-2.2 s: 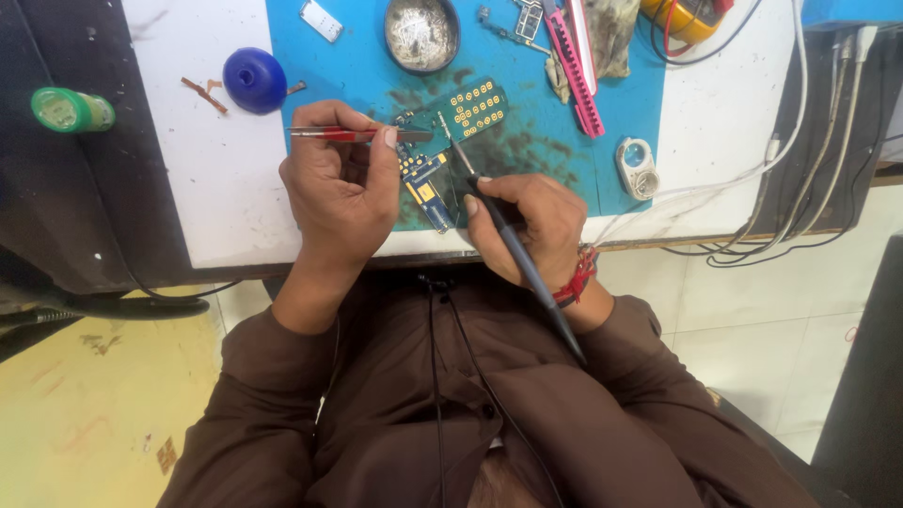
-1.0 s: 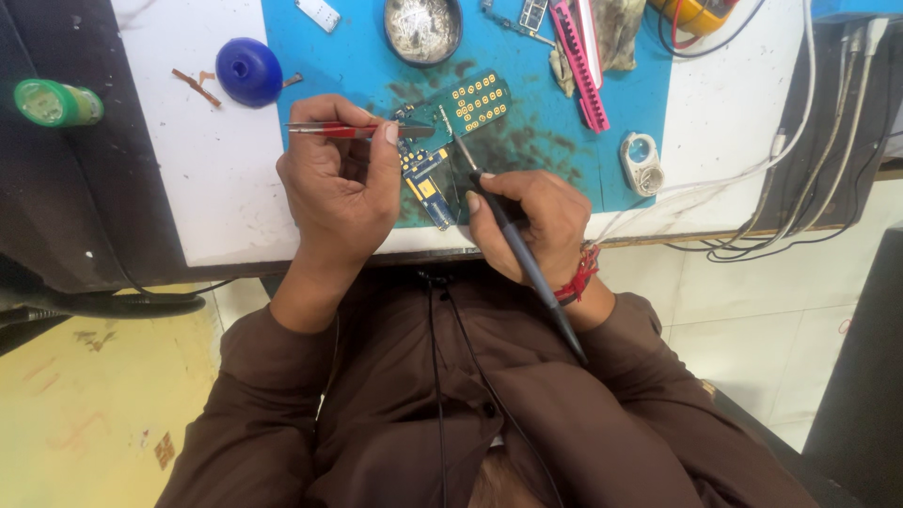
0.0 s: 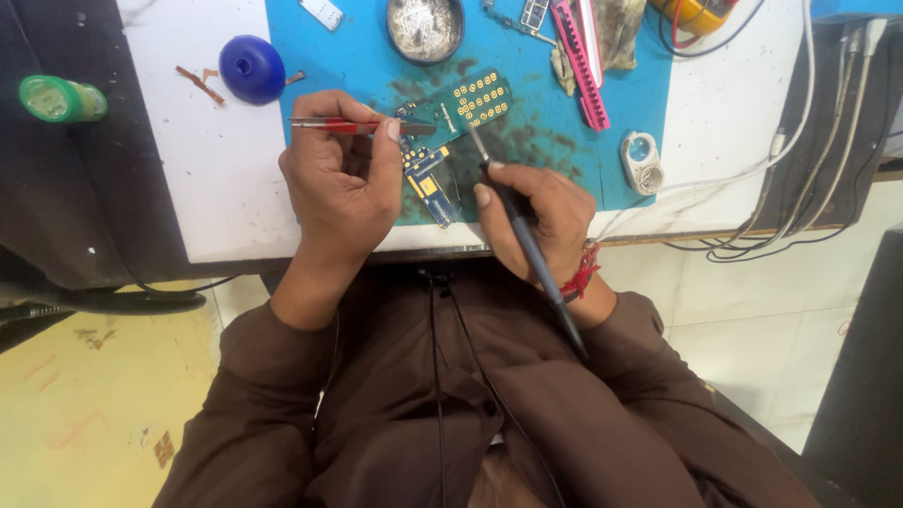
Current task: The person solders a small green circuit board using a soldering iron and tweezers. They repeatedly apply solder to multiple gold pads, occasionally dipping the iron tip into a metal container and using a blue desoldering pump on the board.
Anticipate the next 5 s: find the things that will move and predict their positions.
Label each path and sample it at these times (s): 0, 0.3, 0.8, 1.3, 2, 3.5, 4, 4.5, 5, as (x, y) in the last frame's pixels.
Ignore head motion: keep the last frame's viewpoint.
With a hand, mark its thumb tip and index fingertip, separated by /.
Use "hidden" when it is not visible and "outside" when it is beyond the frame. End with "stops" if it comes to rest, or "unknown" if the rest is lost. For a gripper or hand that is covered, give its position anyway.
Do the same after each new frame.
grey soldering iron: (519, 230) (536, 209) (508, 174) (502, 174) (536, 219) (520, 232) stops
red-handled metal tweezers: (361, 127) (342, 142) (358, 168) (339, 112) (363, 121) stops
left hand: (393, 126)/(362, 119) (360, 133)/(334, 117) (355, 166)/(343, 136) (338, 110)/(328, 83) (391, 114)/(373, 114) stops
right hand: (483, 188)/(499, 170) (501, 171)/(510, 134) (480, 144)/(477, 100) (471, 152)/(482, 106) (497, 180)/(501, 153) (472, 189)/(486, 180) stops

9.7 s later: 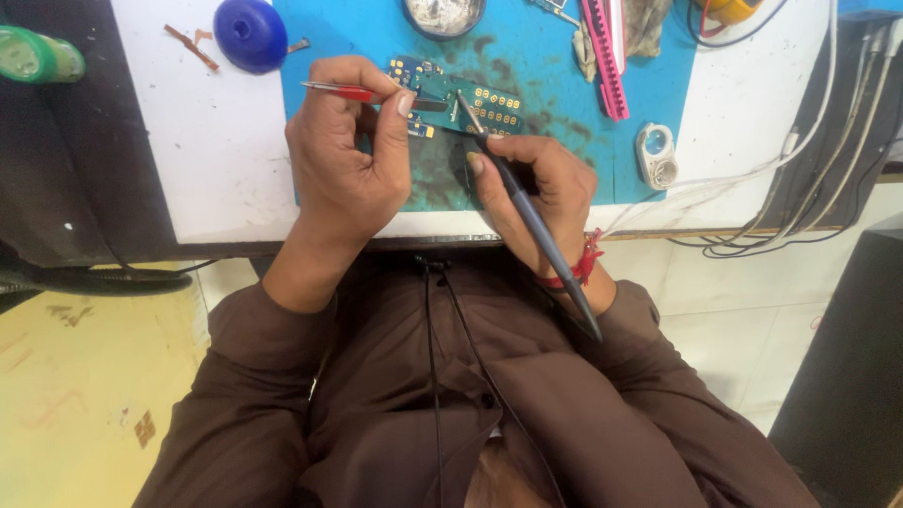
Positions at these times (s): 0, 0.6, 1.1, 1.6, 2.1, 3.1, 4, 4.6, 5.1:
grey soldering iron: (522, 205) (524, 205) (528, 223) (524, 223) (525, 223) (526, 224) (524, 220) (533, 220) (554, 209)
right hand: (477, 159)/(500, 145) (481, 156)/(503, 146) (481, 176)/(499, 166) (478, 177)/(495, 170) (479, 176)/(496, 169) (481, 174)/(496, 166) (480, 173)/(496, 165) (488, 170)/(506, 160) (506, 162)/(523, 156)

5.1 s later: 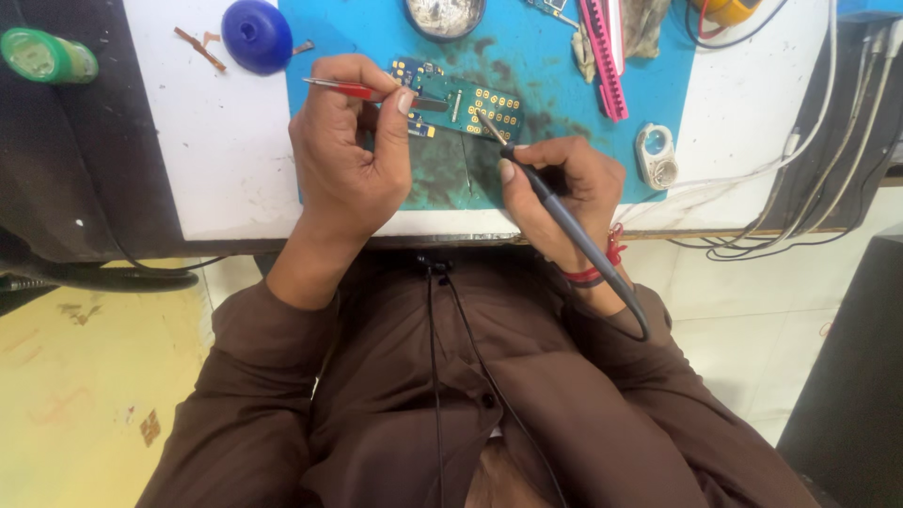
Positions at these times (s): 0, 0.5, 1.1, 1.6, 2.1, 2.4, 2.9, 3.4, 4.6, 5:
red-handled metal tweezers: (374, 95) (373, 94) (420, 118) (416, 111) (405, 86) (401, 81) (401, 84) stops
left hand: (405, 90)/(385, 83) (403, 89)/(383, 90) (450, 112)/(430, 104) (443, 106)/(427, 94) (432, 86)/(398, 53) (428, 84)/(386, 45) (427, 86)/(393, 57) (426, 84)/(391, 67) stops

